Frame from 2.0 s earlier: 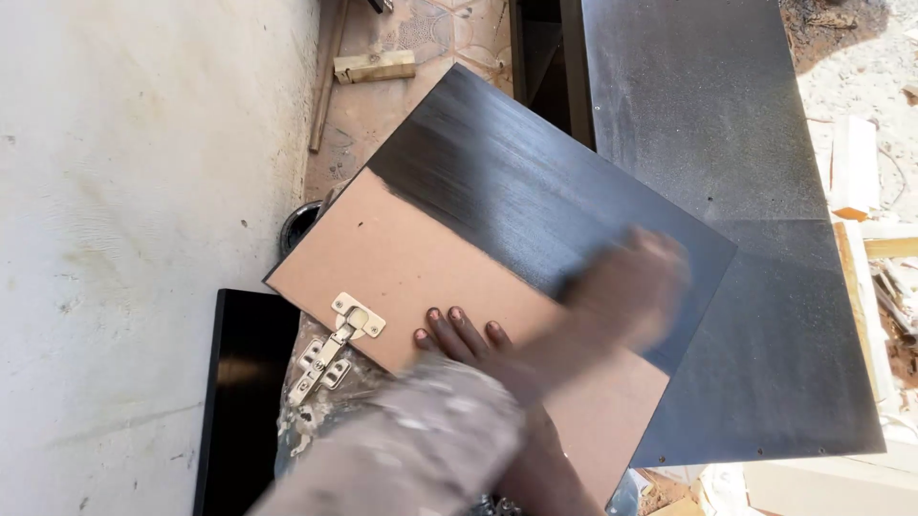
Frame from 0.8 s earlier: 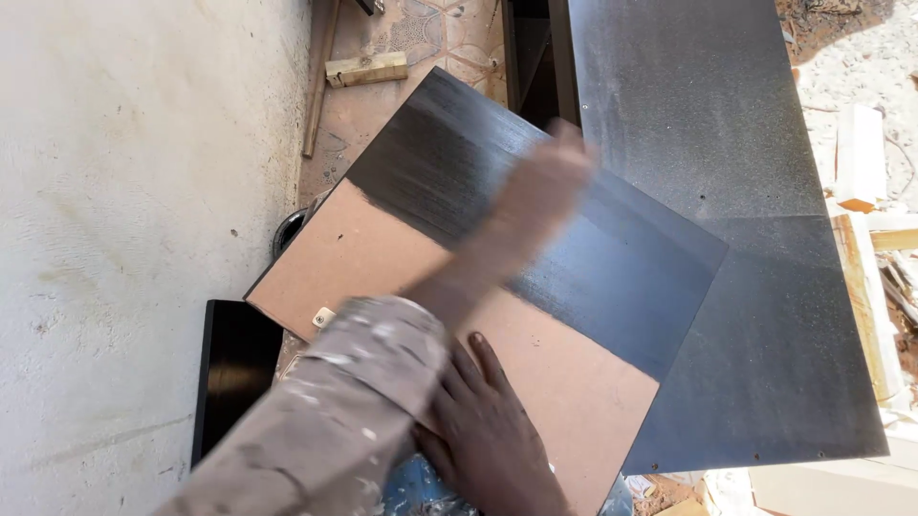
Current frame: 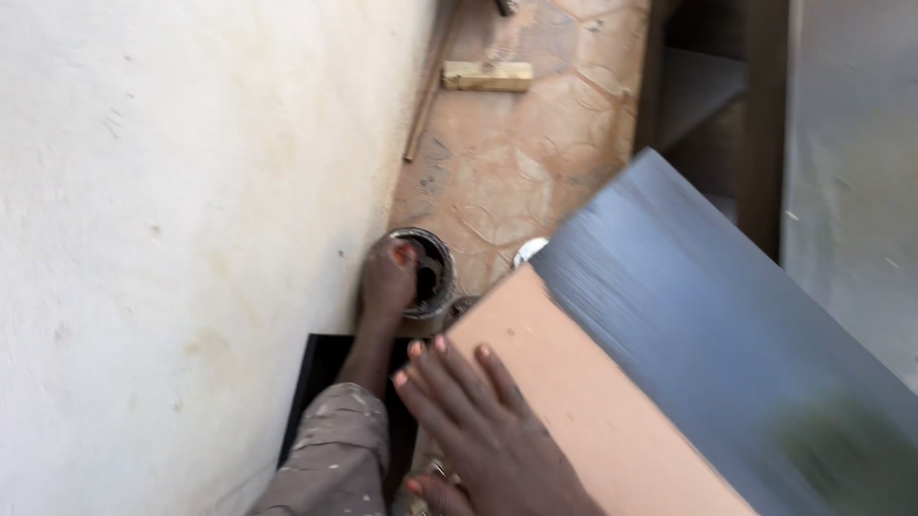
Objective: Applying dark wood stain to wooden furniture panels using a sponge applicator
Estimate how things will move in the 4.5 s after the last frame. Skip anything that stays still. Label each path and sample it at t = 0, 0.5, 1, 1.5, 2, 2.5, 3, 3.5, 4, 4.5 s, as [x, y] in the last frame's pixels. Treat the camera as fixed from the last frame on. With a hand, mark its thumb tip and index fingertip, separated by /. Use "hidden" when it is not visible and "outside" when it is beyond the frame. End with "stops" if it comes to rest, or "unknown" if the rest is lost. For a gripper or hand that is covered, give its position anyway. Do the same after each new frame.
wooden cabinet door panel with two metal hinges: [674, 409] [644, 296] [679, 385] [716, 433] [727, 420] [726, 441] [713, 423] [700, 397] [694, 384] [704, 418]
orange sponge applicator with dark stained tip: [406, 258] [402, 264] [398, 270] [561, 396] [542, 343] [526, 297] [513, 258] [528, 241] [543, 226] [556, 211]
left hand: [407, 250]/[407, 249] [413, 266]/[413, 270] [391, 242]/[401, 245] [568, 368]/[576, 348] [639, 399]/[661, 394] outside [533, 238]/[530, 240] [744, 428]/[755, 423] [702, 373]/[732, 378] [549, 213]/[576, 213]
right hand: [410, 479]/[403, 375] [409, 370]/[390, 351] [471, 452]/[453, 404] outside/[583, 467] outside outside outside outside outside/[586, 512] outside

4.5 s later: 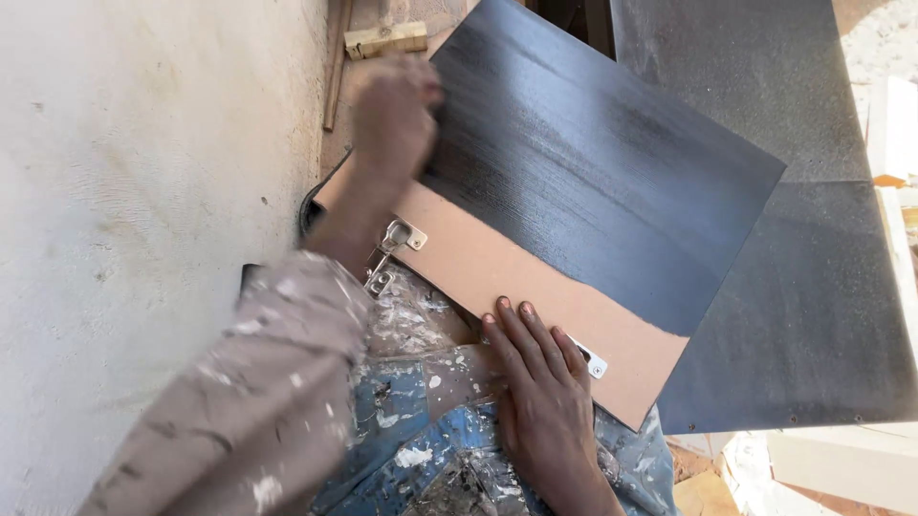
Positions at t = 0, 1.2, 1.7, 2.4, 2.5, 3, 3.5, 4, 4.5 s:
wooden cabinet door panel with two metal hinges: [552, 208] [552, 203] [538, 196] [519, 170] [525, 151] [498, 128] [550, 180] [554, 208] [557, 212]
orange sponge applicator with dark stained tip: [429, 97] hidden hidden [326, 210] [342, 219] [357, 218] [340, 213] [449, 262] [376, 161]
left hand: [424, 100]/[446, 96] [420, 51]/[422, 54] [812, 343]/[866, 333] [316, 189]/[317, 190] [337, 210]/[333, 203] [353, 221]/[358, 227] [324, 197]/[340, 198] [456, 235]/[453, 224] [391, 159]/[395, 162]
right hand: [514, 392]/[488, 318] [511, 383]/[488, 313] [519, 385]/[519, 357] [354, 328]/[337, 294] [361, 308]/[334, 266] [364, 275]/[351, 255] [452, 357]/[437, 332] [493, 412]/[448, 426] [504, 425]/[453, 427]

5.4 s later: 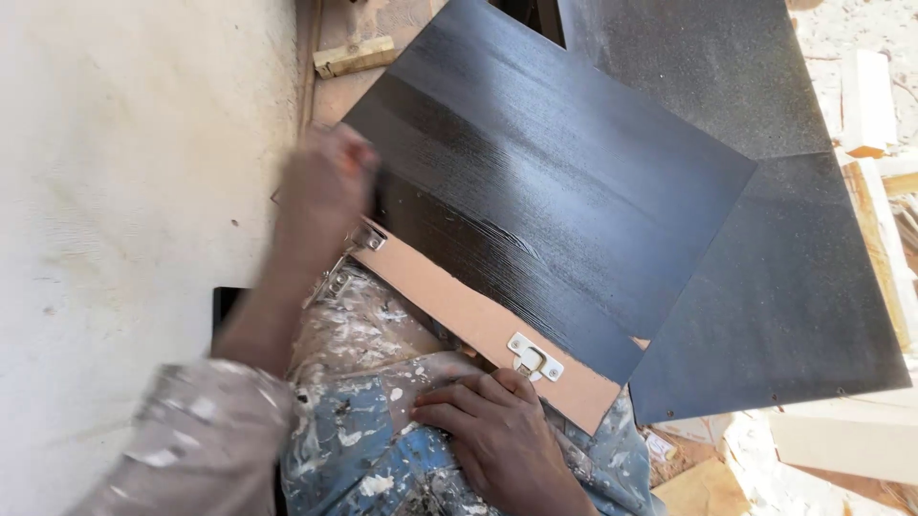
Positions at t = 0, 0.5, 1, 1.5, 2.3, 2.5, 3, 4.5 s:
wooden cabinet door panel with two metal hinges: [519, 208] [508, 194] [501, 202] [494, 203] [495, 206] [509, 201] [504, 207] [496, 207]
orange sponge applicator with dark stained tip: [366, 175] [523, 205] [457, 208] [381, 212] [470, 308] [497, 338] [489, 326] [333, 209]
left hand: [375, 152]/[381, 165] [506, 241]/[533, 225] [468, 219]/[479, 221] [391, 206]/[394, 214] [406, 271]/[400, 268] [489, 367]/[506, 358] [473, 340]/[474, 329] [315, 189]/[328, 194]
right hand: [454, 430]/[411, 415] [452, 424]/[440, 424] [447, 432]/[410, 405] [444, 427]/[400, 419] [442, 453]/[412, 476] [450, 459]/[423, 481] [455, 446]/[417, 475] [326, 354]/[288, 291]

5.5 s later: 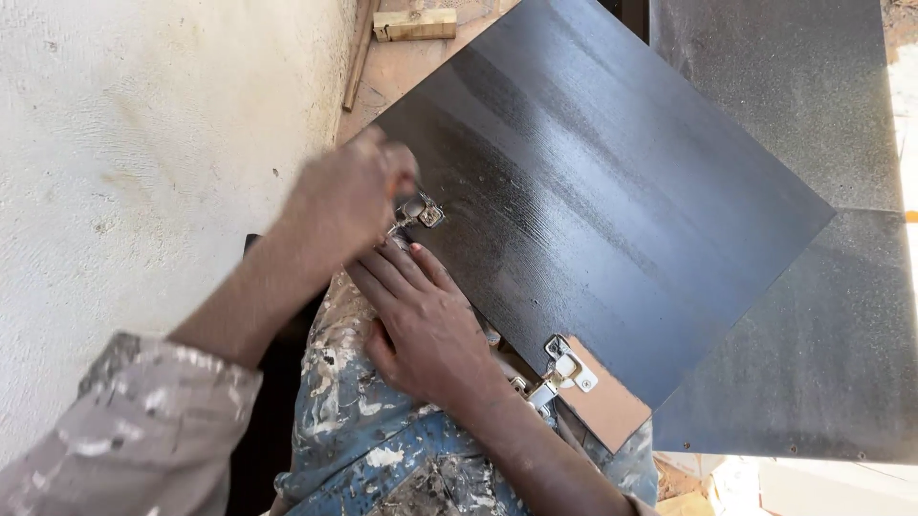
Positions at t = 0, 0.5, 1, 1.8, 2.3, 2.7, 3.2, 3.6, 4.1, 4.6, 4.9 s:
wooden cabinet door panel with two metal hinges: [581, 204] [581, 201] [576, 200] [582, 207] [586, 215] [551, 208] [505, 131] [511, 135] [596, 192] [590, 209] [586, 222]
orange sponge applicator with dark stained tip: [403, 185] [469, 226] [541, 270] [351, 175] outside [446, 106] [368, 204] [368, 225] [209, 153] [726, 403] [707, 396]
left hand: [392, 187]/[404, 192] [415, 197]/[424, 203] [518, 264]/[527, 262] [354, 171]/[356, 159] outside unknown
right hand: [374, 329]/[347, 269] [366, 328]/[355, 291] [359, 315]/[339, 268] [361, 328]/[343, 259] [365, 331]/[353, 279] [345, 309]/[325, 274] [325, 264]/[326, 246] [319, 246]/[316, 239] [544, 377]/[546, 334] [767, 426]/[703, 360] [765, 420]/[704, 355]

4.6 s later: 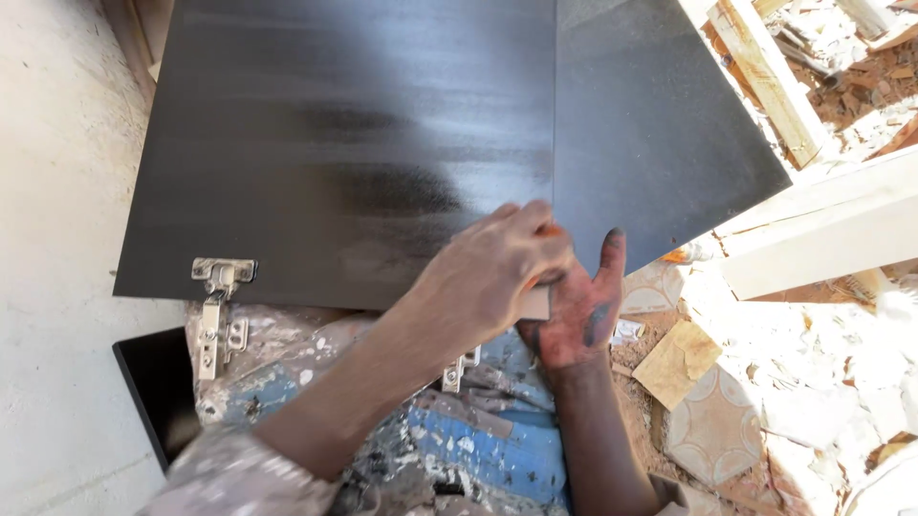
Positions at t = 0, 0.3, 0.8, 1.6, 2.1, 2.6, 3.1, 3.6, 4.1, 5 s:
wooden cabinet door panel with two metal hinges: [351, 136] [356, 150] [357, 149] [354, 149] [349, 156] [347, 153] [349, 156] [348, 159] [375, 162] [337, 167]
orange sponge applicator with dark stained tip: [549, 236] [539, 240] [429, 236] [538, 270] [464, 260] [377, 248] [485, 311] [203, 232] [58, 272] [364, 247]
left hand: [528, 266]/[552, 267] [490, 261]/[528, 266] [419, 295]/[437, 277] [517, 318]/[532, 299] [533, 321]/[502, 319] [397, 230]/[392, 213] [479, 306]/[460, 313] [227, 214]/[213, 170] [39, 261]/[34, 248] [355, 289]/[375, 279]
right hand: [616, 235]/[529, 211] [613, 231]/[530, 206] [604, 233]/[518, 203] [603, 233]/[534, 213] [602, 229]/[522, 200] [615, 199]/[525, 175] [612, 189]/[531, 152] [607, 109]/[547, 126] [542, 36]/[536, 43] [622, 171]/[540, 150]

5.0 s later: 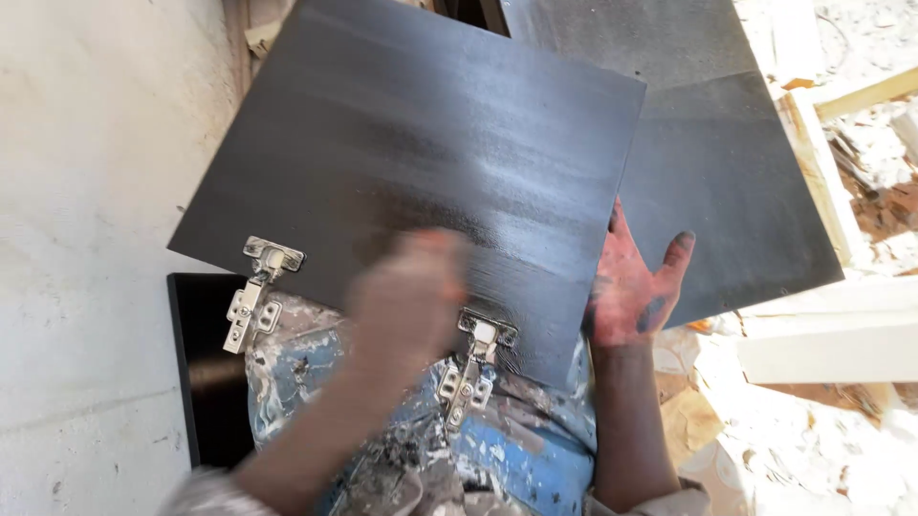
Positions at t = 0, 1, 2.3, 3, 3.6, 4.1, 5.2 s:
wooden cabinet door panel with two metal hinges: [423, 172] [414, 172] [378, 172] [335, 97] [458, 178] [415, 233] [456, 243]
orange sponge applicator with dark stained tip: [435, 251] [538, 353] [129, 201] [295, 227] [246, 223] [291, 169] [356, 27]
left hand: [417, 287]/[437, 283] [534, 400]/[548, 373] [128, 188]/[130, 190] [289, 234]/[292, 236] [223, 212]/[240, 204] [282, 134]/[293, 103] [356, 19]/[363, 20]
right hand: [688, 239]/[616, 203] [671, 240]/[603, 196] [402, 96]/[397, 27] outside [485, 24]/[496, 38] [500, 73]/[501, 77] [687, 105]/[631, 119]

